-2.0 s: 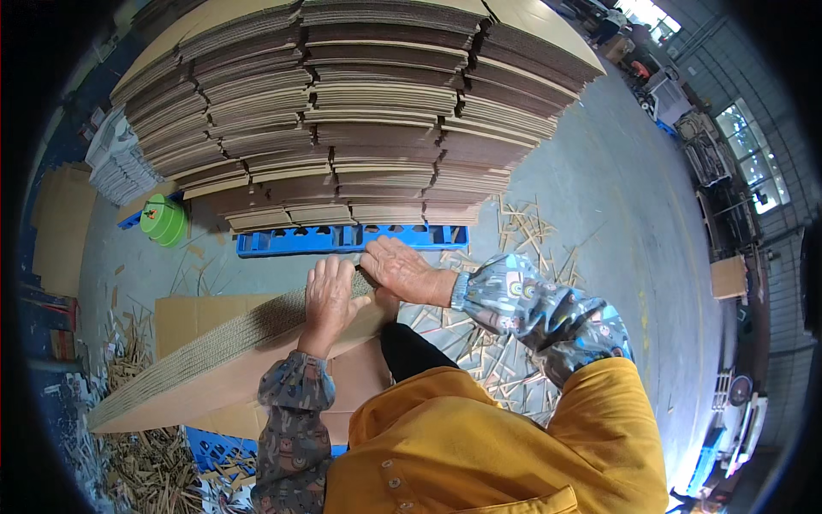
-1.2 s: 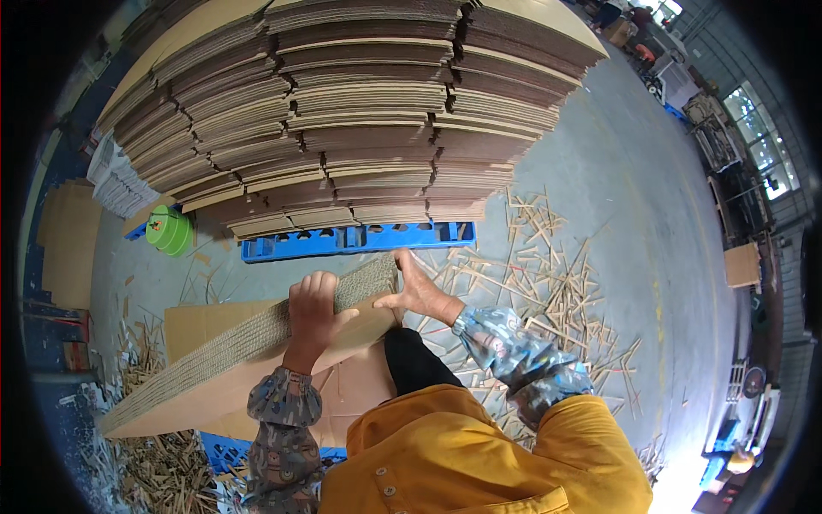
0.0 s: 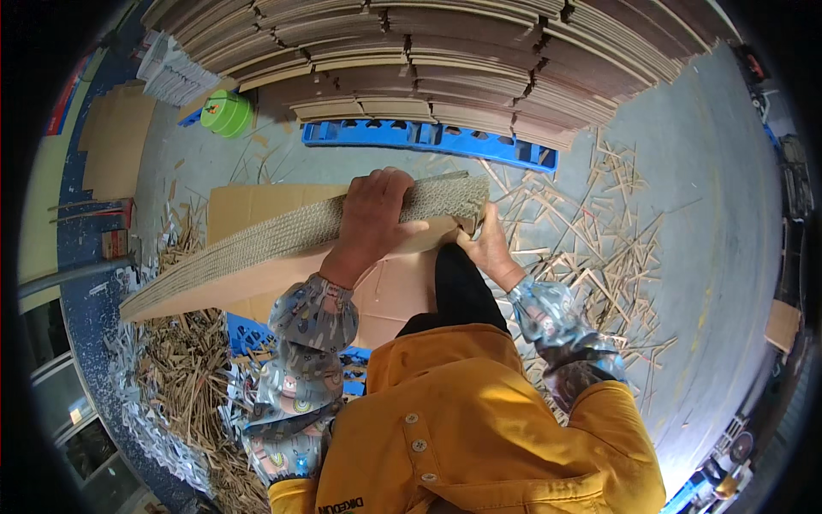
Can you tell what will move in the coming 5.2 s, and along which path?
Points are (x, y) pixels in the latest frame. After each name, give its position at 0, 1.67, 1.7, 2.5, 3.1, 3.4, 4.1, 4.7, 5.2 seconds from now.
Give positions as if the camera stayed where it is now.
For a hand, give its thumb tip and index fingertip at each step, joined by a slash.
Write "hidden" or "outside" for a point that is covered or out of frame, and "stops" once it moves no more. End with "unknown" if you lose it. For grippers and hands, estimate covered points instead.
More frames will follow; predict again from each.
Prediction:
bundle of corrugated cardboard sheets: (308, 244) (281, 262) (280, 265) (280, 284) (306, 270) (306, 246) (300, 251) (311, 257) (329, 248)
bunch of cardboard trim strips: (473, 206) (410, 284) (409, 286) (366, 278) (447, 224) (461, 206) (454, 254) (430, 323) (520, 289)
left hand: (423, 224)/(408, 185) (384, 252)/(379, 234) (382, 261)/(378, 243) (275, 303)/(254, 267) (369, 259)/(346, 229) (398, 217)/(378, 179) (347, 233)/(317, 191) (313, 255)/(283, 208) (310, 239)/(278, 198)
right hand: (459, 230)/(473, 203) (441, 302)/(423, 267) (442, 315)/(423, 281) (372, 288)/(351, 262) (447, 237)/(437, 190) (436, 206)/(431, 173) (427, 251)/(414, 202) (404, 323)/(389, 267) (546, 321)/(538, 289)

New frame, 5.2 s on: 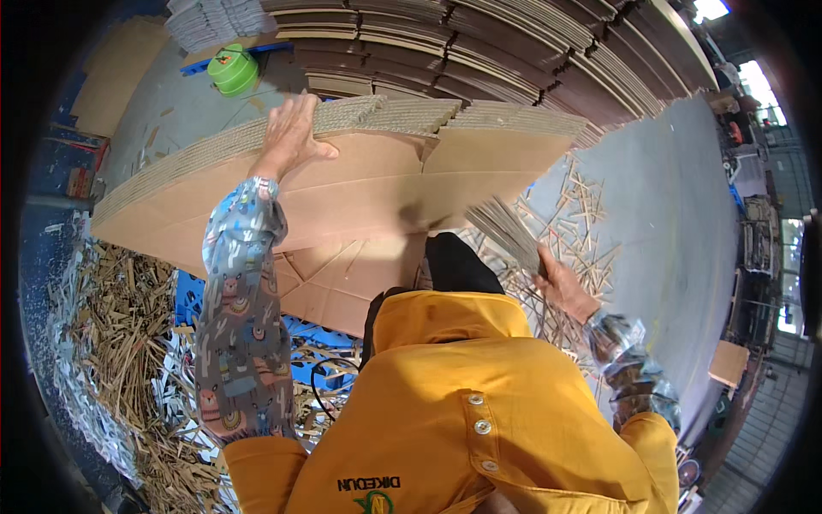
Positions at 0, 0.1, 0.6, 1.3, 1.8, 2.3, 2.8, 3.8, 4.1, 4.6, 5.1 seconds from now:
bundle of corrugated cardboard sheets: (347, 167) (346, 169) (350, 170) (346, 158) (346, 163) (317, 179) (278, 175) (261, 191) (262, 192) (259, 203) (238, 209)
bunch of cardboard trim strips: (516, 244) (534, 270) hidden hidden hidden hidden hidden hidden hidden hidden hidden
bunch of cardboard trim strips: hidden hidden hidden hidden hidden hidden (380, 132) (362, 168) (356, 175) (338, 189) (325, 205)
left hand: (330, 154)/(317, 104) (327, 157)/(314, 109) (325, 163)/(311, 118) (318, 171)/(303, 127) (321, 170)/(308, 128) (357, 177)/(343, 130) (362, 154)/(355, 115) (352, 185)/(344, 153) (328, 187)/(314, 150) (273, 213)/(258, 175) (254, 188)/(241, 153)
right hand: (539, 277)/(534, 243) (543, 305)/(546, 278) (539, 222)/(542, 217) (518, 134)/(520, 127) (422, 172)/(433, 169) (411, 176)/(429, 134) (381, 152)/(379, 115) (371, 186)/(375, 166) (366, 195)/(368, 166) (349, 219)/(340, 178) (294, 188)/(291, 157)

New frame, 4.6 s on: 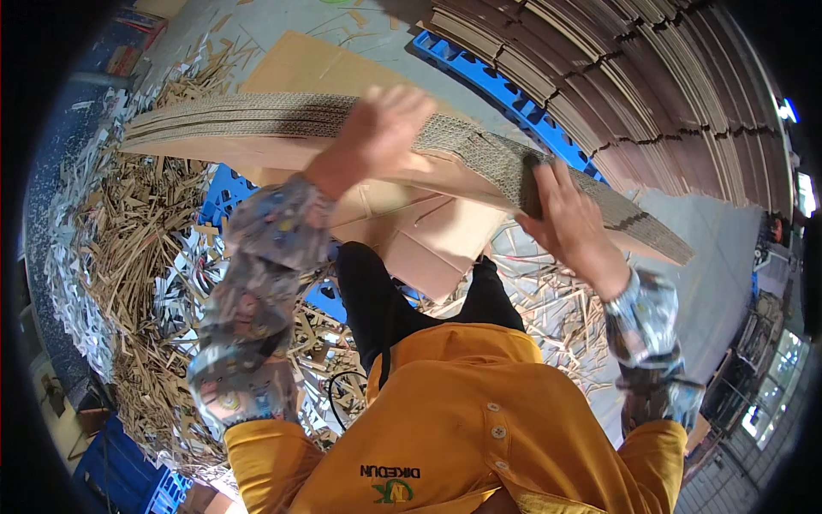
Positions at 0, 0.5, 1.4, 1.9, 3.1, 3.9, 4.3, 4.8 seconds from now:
bundle of corrugated cardboard sheets: (417, 148) (375, 139) (402, 131) (399, 129) (402, 181) (410, 153) (436, 146) (447, 139)
bunch of cardboard trim strips: (524, 180) (502, 189) (392, 241) hidden hidden hidden hidden hidden
left hand: (422, 162)/(426, 114) (404, 123)/(408, 78) (336, 96)/(335, 44) (321, 113)/(332, 65) (369, 209)/(361, 135) (413, 142)/(425, 87) (408, 136)/(411, 103) (402, 131)/(407, 88)
right hand: (522, 214)/(533, 172) (467, 151)/(479, 117) (404, 262)/(393, 244) (543, 266)/(556, 243) (465, 193)/(482, 159) (463, 145)/(470, 100) (436, 134)/(450, 109) (421, 125)/(425, 108)

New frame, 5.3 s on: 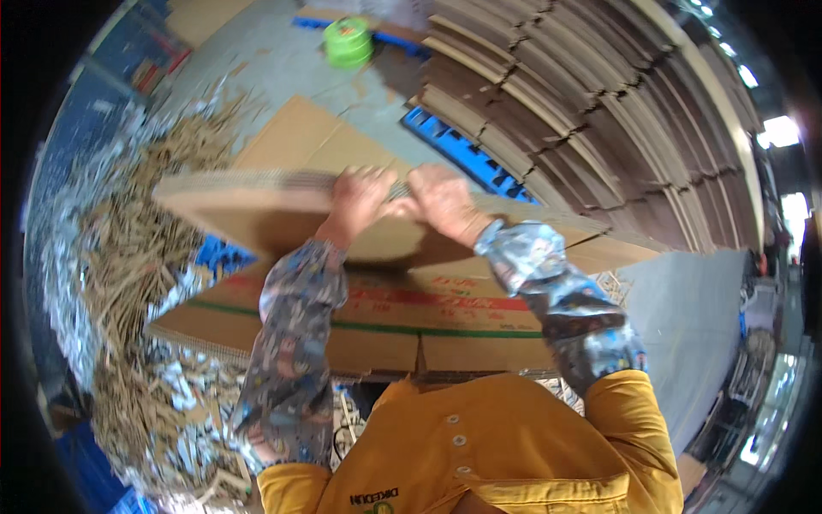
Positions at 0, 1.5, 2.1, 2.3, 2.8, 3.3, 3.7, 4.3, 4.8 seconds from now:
bundle of corrugated cardboard sheets: (405, 225) (380, 237) (389, 232) (379, 248) (406, 242) (413, 242) (416, 236) (435, 245) (437, 243)
left hand: (402, 207)/(389, 183) (413, 208)/(400, 186) (417, 202)/(404, 179) (395, 208)/(396, 194) (421, 218)/(418, 196) (419, 222)/(412, 203) (406, 214)/(403, 192) (392, 223)/(382, 197) (391, 240)/(372, 218)
right hand: (398, 207)/(415, 183) (405, 204)/(431, 197) (407, 181)/(420, 175) (389, 231)/(397, 240) (468, 210)/(474, 194) (476, 199)/(478, 203) (490, 195)/(502, 182) (418, 216)/(420, 212) (389, 252)/(411, 242)

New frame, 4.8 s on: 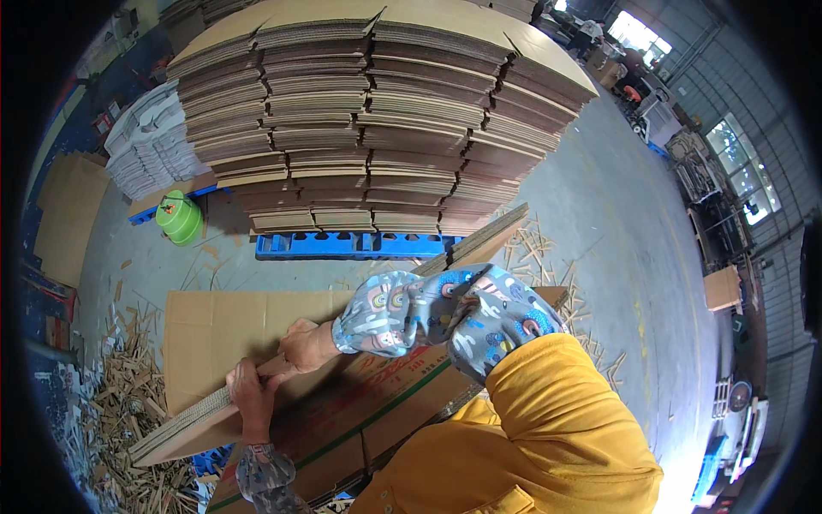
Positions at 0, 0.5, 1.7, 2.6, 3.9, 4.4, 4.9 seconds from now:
bundle of corrugated cardboard sheets: (315, 353) (316, 359) (323, 362) (300, 367) (262, 411) (307, 450) (244, 429)
bunch of thin cardboard offcuts: hidden hidden (299, 428) (304, 427) (289, 460) (337, 464) (313, 426)
left hand: (282, 376)/(257, 371) (289, 376)/(260, 371) (274, 380)/(266, 371) (287, 417)/(263, 408) (254, 459)/(234, 440) (297, 505)/(263, 469) (256, 441)/(224, 413)
right hand: (283, 388)/(298, 366) (305, 369)/(310, 362) (277, 407)/(285, 403) (316, 330)/(331, 328) (343, 342)/(357, 336) (391, 407)/(375, 386) (269, 437)/(248, 407)

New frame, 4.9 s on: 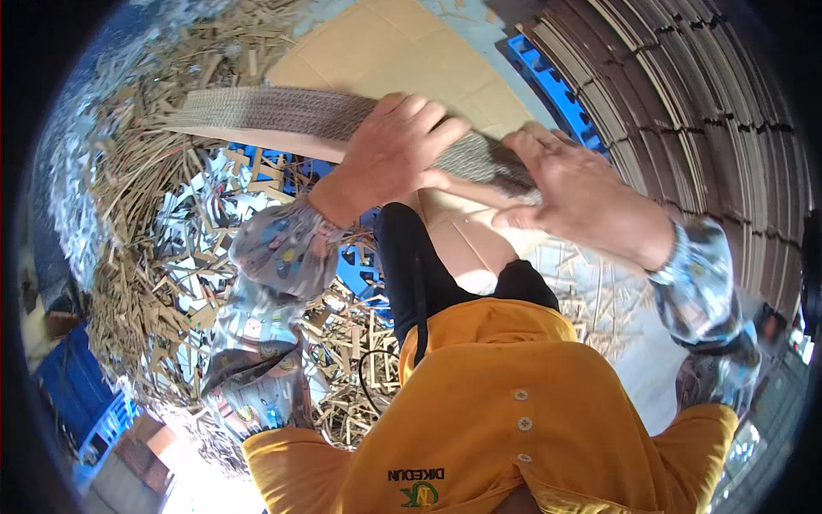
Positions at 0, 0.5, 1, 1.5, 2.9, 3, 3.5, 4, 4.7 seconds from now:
bundle of corrugated cardboard sheets: (469, 161) (416, 141) (450, 161) (457, 175) (409, 152) (409, 156) (403, 151) (403, 145) (392, 148)
bunch of thin cardboard offcuts: (534, 243) (560, 189) (572, 206) (562, 218) (410, 228) (369, 252) (371, 246) hidden hidden
left hand: (452, 183)/(467, 120) (481, 184)/(483, 132) (487, 194)/(497, 150) (475, 204)/(484, 162) (340, 153)/(344, 106) (344, 151)/(344, 105) (329, 152)/(337, 98) (324, 128)/(316, 81) (323, 150)/(318, 96)
right hand: (505, 207)/(516, 153) (516, 197)/(539, 163) (515, 199)/(530, 183) (514, 209)/(516, 192) (406, 186)/(422, 165) (360, 226)/(368, 205) (349, 197)/(393, 177) (196, 337)/(209, 326) (240, 236)/(252, 233)

